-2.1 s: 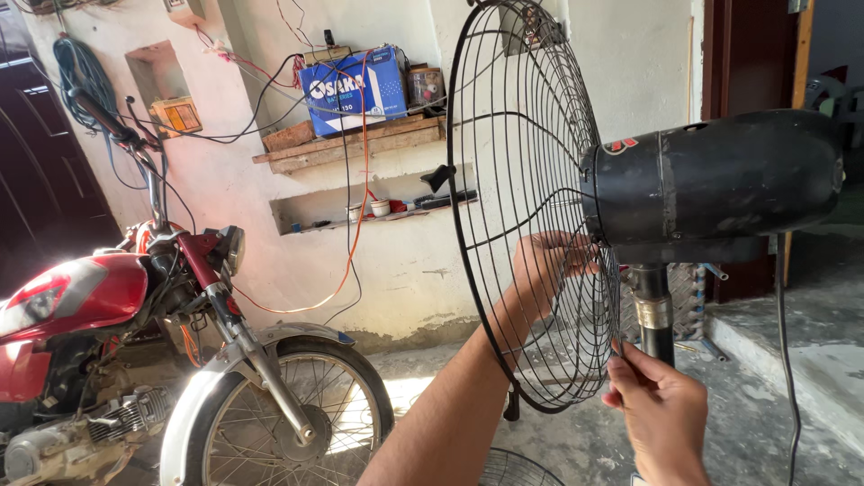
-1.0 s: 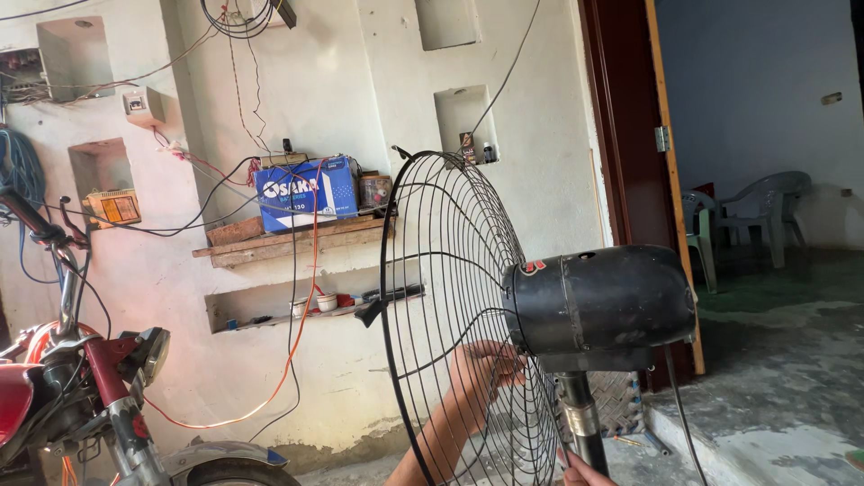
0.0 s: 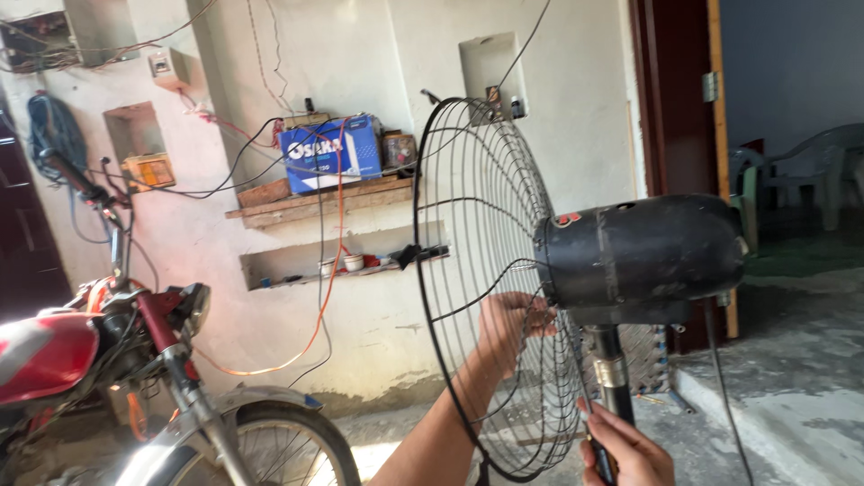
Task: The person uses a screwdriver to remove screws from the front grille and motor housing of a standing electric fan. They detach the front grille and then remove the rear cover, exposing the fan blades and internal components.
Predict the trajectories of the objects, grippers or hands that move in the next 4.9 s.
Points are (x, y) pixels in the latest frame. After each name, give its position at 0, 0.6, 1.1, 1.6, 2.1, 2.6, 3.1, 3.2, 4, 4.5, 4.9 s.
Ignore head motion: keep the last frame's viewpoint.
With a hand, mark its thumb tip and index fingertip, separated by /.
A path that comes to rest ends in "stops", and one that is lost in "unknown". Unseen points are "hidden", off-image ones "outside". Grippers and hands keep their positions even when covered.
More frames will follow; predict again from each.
black and yellow screwdriver: (589, 409) (590, 408) (591, 414) (580, 308) (591, 304) (595, 298) (596, 298) (585, 292) (590, 282) (592, 286) (596, 279)
left hand: (544, 304)/(544, 305) (548, 313)/(552, 307) (535, 301)/(546, 301) (534, 300)/(546, 302) (533, 301)/(546, 306) (530, 306)/(546, 306) (526, 304)/(542, 309) (527, 304)/(542, 310) (521, 313)/(533, 317) (531, 316)/(550, 307) (544, 319)/(553, 299)
right hand: (594, 422)/(583, 410) (599, 412)/(580, 402) (597, 418)/(585, 424) (560, 311)/(557, 331) (558, 305)/(558, 307) (556, 307)/(559, 318) (553, 306)/(559, 314) (553, 305)/(557, 313) (548, 303)/(553, 311) (549, 302)/(556, 313) (553, 293)/(563, 299)

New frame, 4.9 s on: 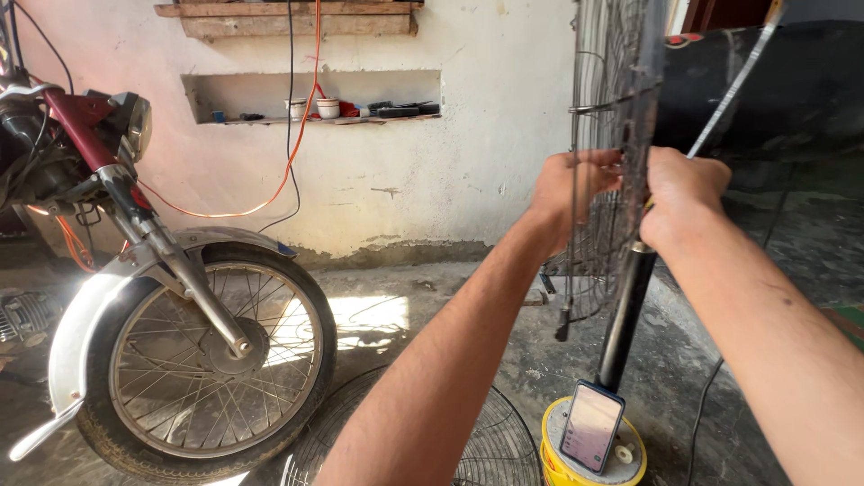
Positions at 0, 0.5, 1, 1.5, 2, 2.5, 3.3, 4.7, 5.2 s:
black and yellow screwdriver: (703, 135) (717, 122) (734, 126) (712, 124) (731, 128) (717, 128) (715, 133) (686, 131) (695, 140)
left hand: (611, 181)/(622, 159) (618, 171)/(629, 152) (619, 175)/(629, 152) (611, 177)/(626, 154) (614, 176)/(626, 152) (618, 172)/(627, 154) (607, 164)/(634, 156) (606, 175)/(615, 158) (605, 172)/(611, 158)
right hand: (632, 149)/(643, 159) (646, 151)/(645, 156) (653, 150)/(648, 158) (655, 153)/(647, 159) (649, 155)/(646, 159) (645, 156)/(640, 162) (642, 154)/(629, 158) (630, 154)/(624, 161) (628, 153)/(627, 162)

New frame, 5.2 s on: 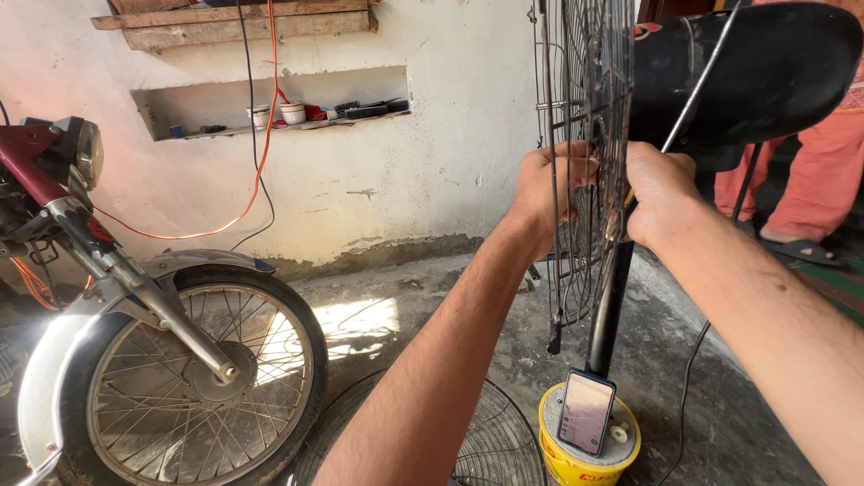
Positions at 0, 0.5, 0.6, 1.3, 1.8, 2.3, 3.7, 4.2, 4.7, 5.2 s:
black and yellow screwdriver: (675, 128) (681, 117) (682, 121) (675, 122) (659, 124) (680, 113) (720, 245) (794, 357) (777, 292) hidden
left hand: (587, 167)/(592, 152) (588, 165)/(588, 152) (588, 164)/(591, 155) (586, 167)/(589, 155) (586, 164)/(589, 152) (592, 163)/(589, 151) (494, 290)/(500, 294) (683, 383)/(682, 366) (822, 261)/(828, 262) unknown
right hand: (609, 146)/(608, 155) (613, 145)/(611, 151) (612, 150)/(609, 154) (607, 148)/(605, 156) (605, 146)/(604, 155) (608, 145)/(602, 151) (629, 277)/(627, 285) (701, 380)/(679, 391) (829, 312)/(779, 343) unknown

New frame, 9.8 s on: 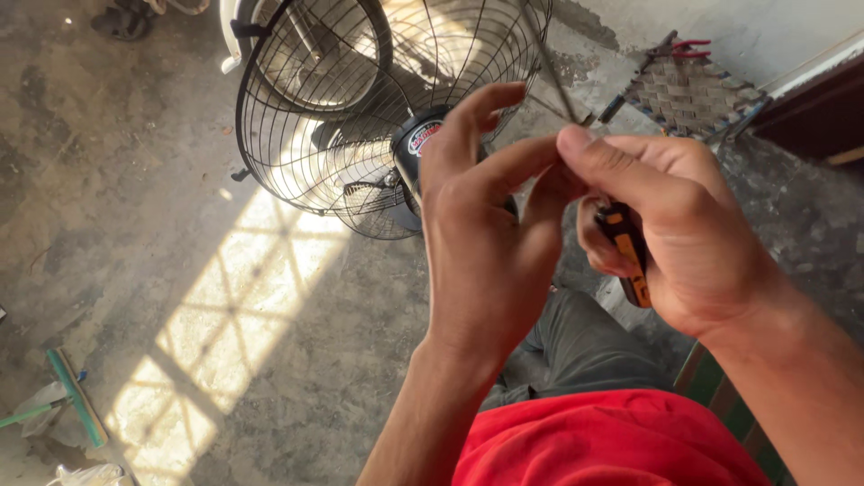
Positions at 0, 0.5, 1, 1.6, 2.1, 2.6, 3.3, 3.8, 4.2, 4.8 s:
black and yellow screwdriver: (589, 159) outside outside outside outside (541, 134) (503, 207) (482, 219) stops
small metal screw: hidden outside outside outside outside (562, 136) (505, 224) (482, 236) hidden hidden
left hand: (569, 169)/(569, 140) outside outside outside outside (545, 175)/(542, 168) (508, 230)/(503, 223) (483, 241)/(477, 237) stops
right hand: (590, 141)/(558, 182) outside outside outside outside (543, 164)/(535, 163) (508, 221)/(505, 218) (489, 225)/(486, 222) (485, 227)/(479, 222) (482, 227)/(474, 224)

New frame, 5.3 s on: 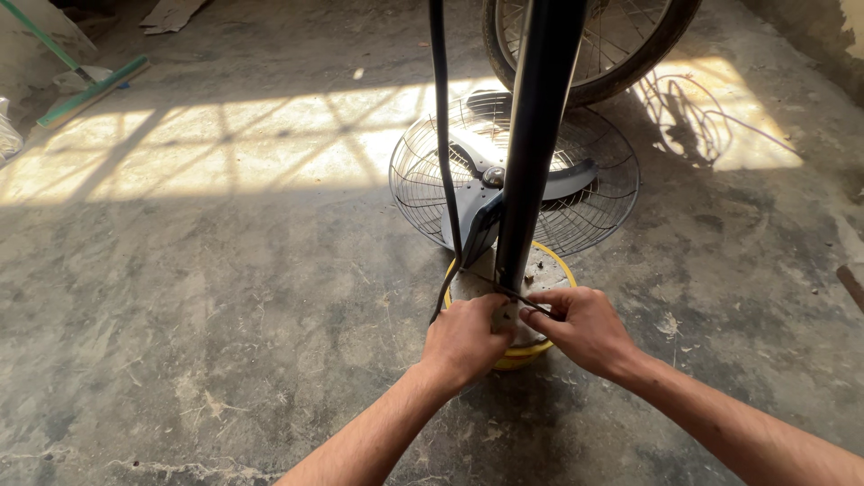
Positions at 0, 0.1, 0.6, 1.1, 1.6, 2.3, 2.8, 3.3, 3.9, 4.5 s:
black and yellow screwdriver: (532, 304) (539, 290) (694, 255) outside hidden hidden outside outside outside (320, 24)
left hand: (512, 328)/(505, 305) (531, 303)/(516, 293) (637, 156)/(649, 183) unknown
right hand: (525, 311)/(524, 299) (545, 306)/(542, 307) (705, 270)/(686, 288) outside outside outside outside (98, 26)/(109, 27) (208, 41)/(218, 41) (319, 31)/(326, 53)

